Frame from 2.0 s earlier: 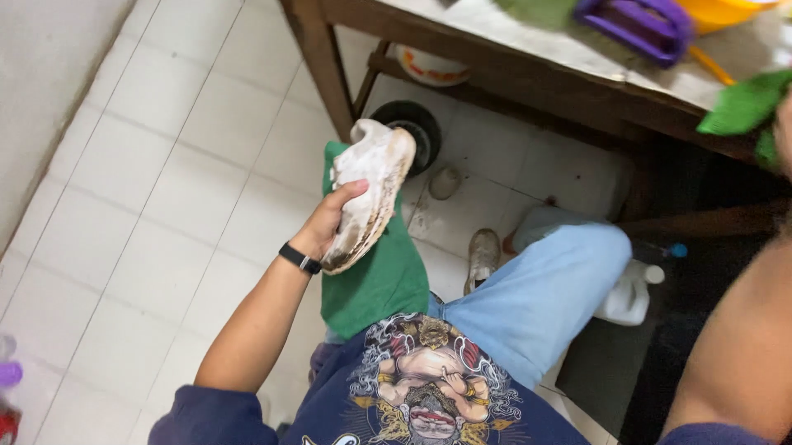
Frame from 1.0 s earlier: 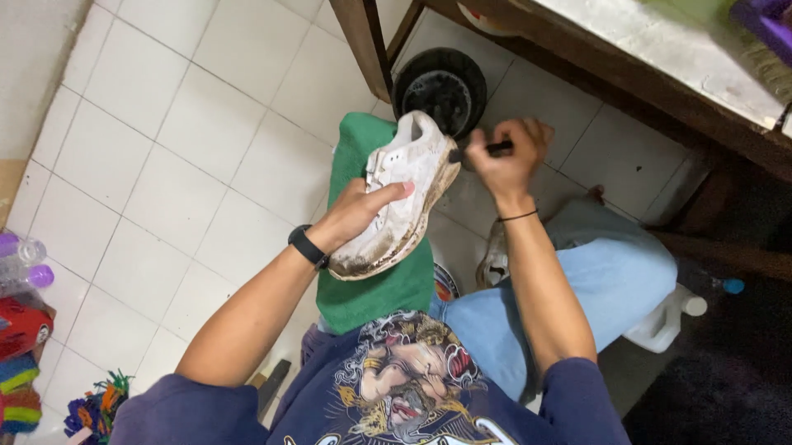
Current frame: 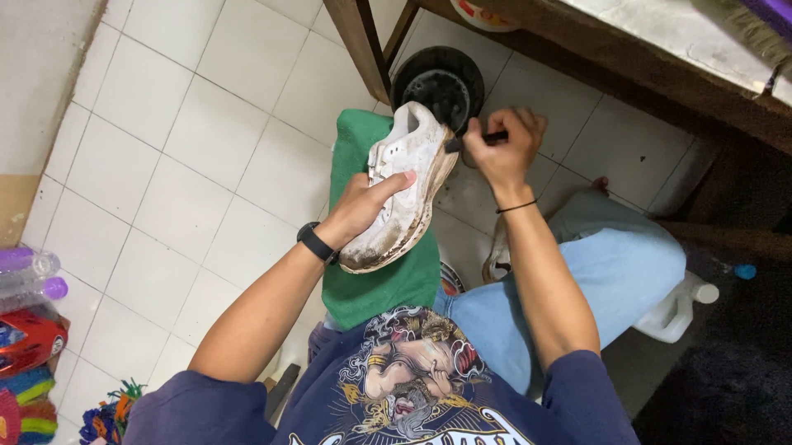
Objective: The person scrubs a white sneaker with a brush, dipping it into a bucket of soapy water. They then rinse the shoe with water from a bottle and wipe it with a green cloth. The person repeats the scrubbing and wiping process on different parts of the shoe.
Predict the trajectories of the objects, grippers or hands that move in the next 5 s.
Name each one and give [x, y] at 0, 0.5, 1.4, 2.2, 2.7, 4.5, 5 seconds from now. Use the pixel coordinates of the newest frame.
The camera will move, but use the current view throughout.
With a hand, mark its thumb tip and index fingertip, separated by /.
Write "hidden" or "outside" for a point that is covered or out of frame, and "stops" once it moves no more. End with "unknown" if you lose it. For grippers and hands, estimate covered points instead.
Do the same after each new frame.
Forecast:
dirty white sneaker: [400, 189] [400, 183] [391, 153] [409, 156] [410, 157] [403, 167] [402, 167]
small black brush: [480, 140] [462, 185] [468, 228] [493, 191] [481, 214] hidden [466, 190]
left hand: [425, 170]/[413, 188] [412, 175]/[401, 192] [400, 147]/[391, 163] [420, 150]/[409, 167] [425, 150]/[408, 168] [412, 145]/[416, 152] [419, 153]/[408, 168]
right hand: [472, 122]/[492, 137] [452, 164]/[474, 177] [453, 207]/[480, 225] [492, 171]/[510, 192] [478, 193]/[489, 217] outside [445, 166]/[476, 178]

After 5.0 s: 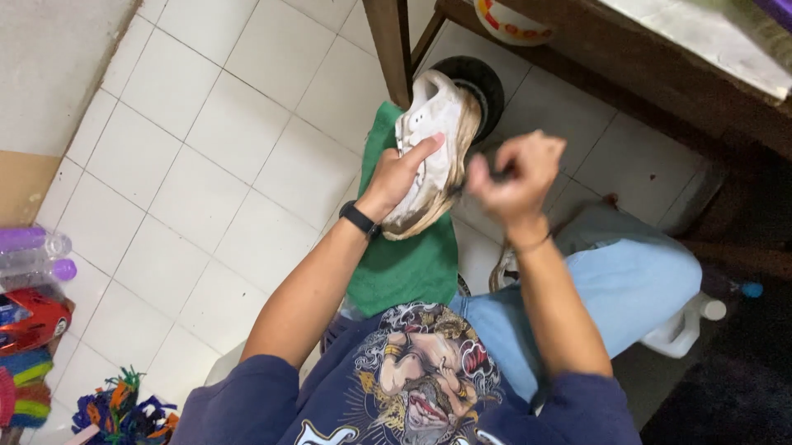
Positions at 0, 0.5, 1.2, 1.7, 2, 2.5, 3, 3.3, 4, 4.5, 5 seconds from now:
dirty white sneaker: [432, 155] [443, 152] [450, 153] [447, 152] [450, 153] [426, 167] [414, 170] [420, 169] [423, 169] stops
small black brush: [493, 178] [490, 203] [507, 206] [503, 208] [474, 234] [467, 204] [472, 172] [501, 140] [512, 121] [521, 117] [504, 137]
right hand: [474, 153]/[503, 167] [482, 179]/[505, 194] [492, 191]/[515, 208] [491, 191]/[512, 208] [484, 199]/[504, 224] [468, 169]/[482, 189] [477, 134]/[493, 158] [483, 125]/[500, 146] [490, 109]/[506, 127] [505, 102]/[518, 123] [493, 115]/[510, 134]

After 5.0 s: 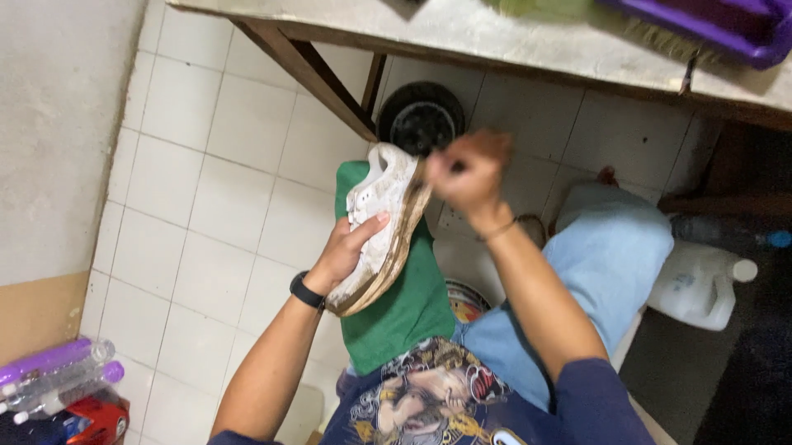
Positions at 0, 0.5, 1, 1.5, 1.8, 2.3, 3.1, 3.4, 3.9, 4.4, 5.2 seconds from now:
small black brush: [450, 169] [459, 167] [457, 173] [449, 189] [435, 209] [434, 216] [452, 172] [460, 149] [468, 145] [472, 151] [433, 201]
left hand: [395, 203]/[396, 204] [396, 202]/[395, 209] [390, 201]/[388, 209] [381, 192]/[386, 199] [382, 193]/[387, 199] [377, 196]/[383, 202] [383, 202]/[387, 208] [388, 202]/[391, 206] [397, 199]/[400, 207] stops
right hand: [433, 151]/[455, 165] [441, 150]/[461, 164] [443, 153]/[462, 167] [446, 161]/[459, 178] [428, 182]/[444, 200] [425, 193]/[438, 211] [432, 163]/[453, 178] [444, 141]/[460, 157] [445, 137]/[460, 150] [447, 139]/[464, 150] [425, 169]/[438, 182]

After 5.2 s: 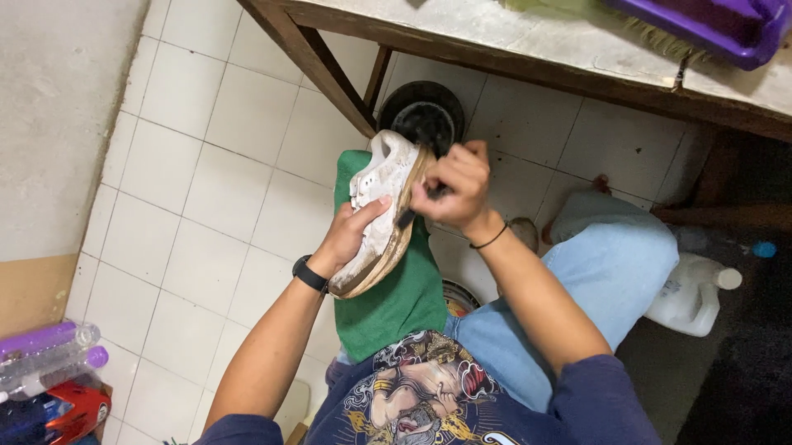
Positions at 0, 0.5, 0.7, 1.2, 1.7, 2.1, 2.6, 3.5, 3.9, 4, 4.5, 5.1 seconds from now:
small black brush: [431, 197] [434, 196] [458, 170] [539, 184] outside outside [661, 55] [451, 181] [474, 145] [446, 186] [459, 153] [447, 168]
left hand: [399, 190]/[398, 202] [393, 190]/[392, 203] [397, 189]/[395, 202] [405, 198]/[405, 208] [400, 202]/[413, 190] [394, 199]/[407, 190] [404, 196]/[406, 210] stops
right hand: [424, 165]/[436, 178] [425, 165]/[440, 178] [439, 160]/[457, 176] [561, 177]/[560, 173] outside outside outside [435, 166]/[460, 175] [456, 139]/[471, 147] [443, 148]/[461, 159] [448, 132]/[466, 135] [425, 159]/[450, 160]

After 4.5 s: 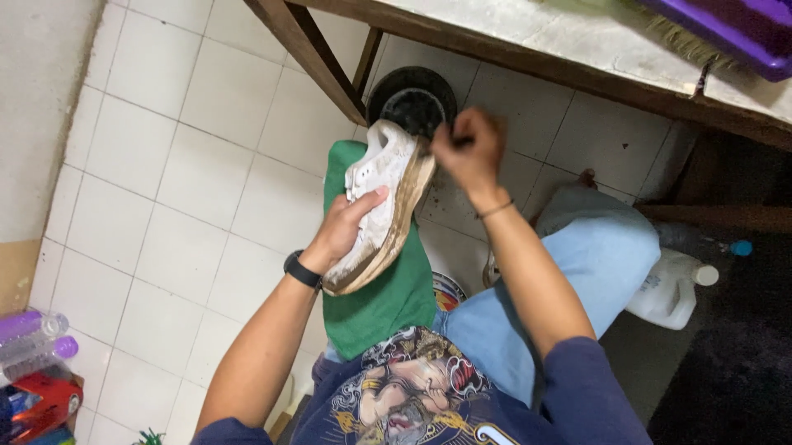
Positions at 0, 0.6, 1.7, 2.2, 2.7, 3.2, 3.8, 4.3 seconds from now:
dirty white sneaker: [381, 208] [378, 207] [384, 204] [391, 199] [397, 197] stops
small black brush: [455, 143] [444, 159] [435, 212] [441, 229] [429, 268] [418, 290] [445, 288] [434, 288]
left hand: [401, 178]/[397, 198] [401, 184]/[399, 201] [400, 189]/[395, 203] [400, 198]/[393, 210] [404, 197]/[394, 207] [405, 206]/[395, 211] stops
right hand: [445, 121]/[464, 125] [422, 149]/[448, 151] [423, 189]/[450, 199] [423, 212]/[451, 222] [430, 241]/[452, 257] [423, 263]/[449, 281] [440, 268]/[458, 290] [436, 266]/[452, 291]

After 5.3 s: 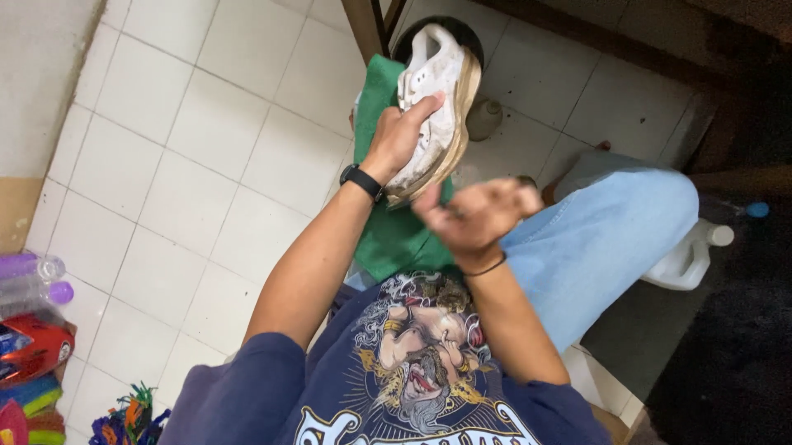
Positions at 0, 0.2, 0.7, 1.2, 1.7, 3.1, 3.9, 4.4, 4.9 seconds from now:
dirty white sneaker: [433, 116] [431, 118] [431, 118] [426, 115] [413, 118] [409, 110] [415, 105] stops
small black brush: [450, 210] [487, 174] [498, 147] [484, 131] [497, 104] [491, 83] [505, 72] [495, 65] [488, 69]
left hand: [446, 102]/[429, 127] [448, 89]/[432, 118] [454, 87]/[438, 116] [445, 85]/[433, 110] [424, 85]/[422, 102] [426, 69]/[425, 89] [429, 69]/[426, 89] [438, 68]/[433, 92] [441, 68]/[436, 92]
right hand: [453, 179]/[468, 202] [478, 156]/[493, 181] [486, 130]/[501, 152] [476, 117]/[494, 136] [490, 87]/[506, 103] [486, 55]/[501, 61] [495, 57]/[508, 70] [474, 45]/[496, 55] [476, 42]/[495, 49]

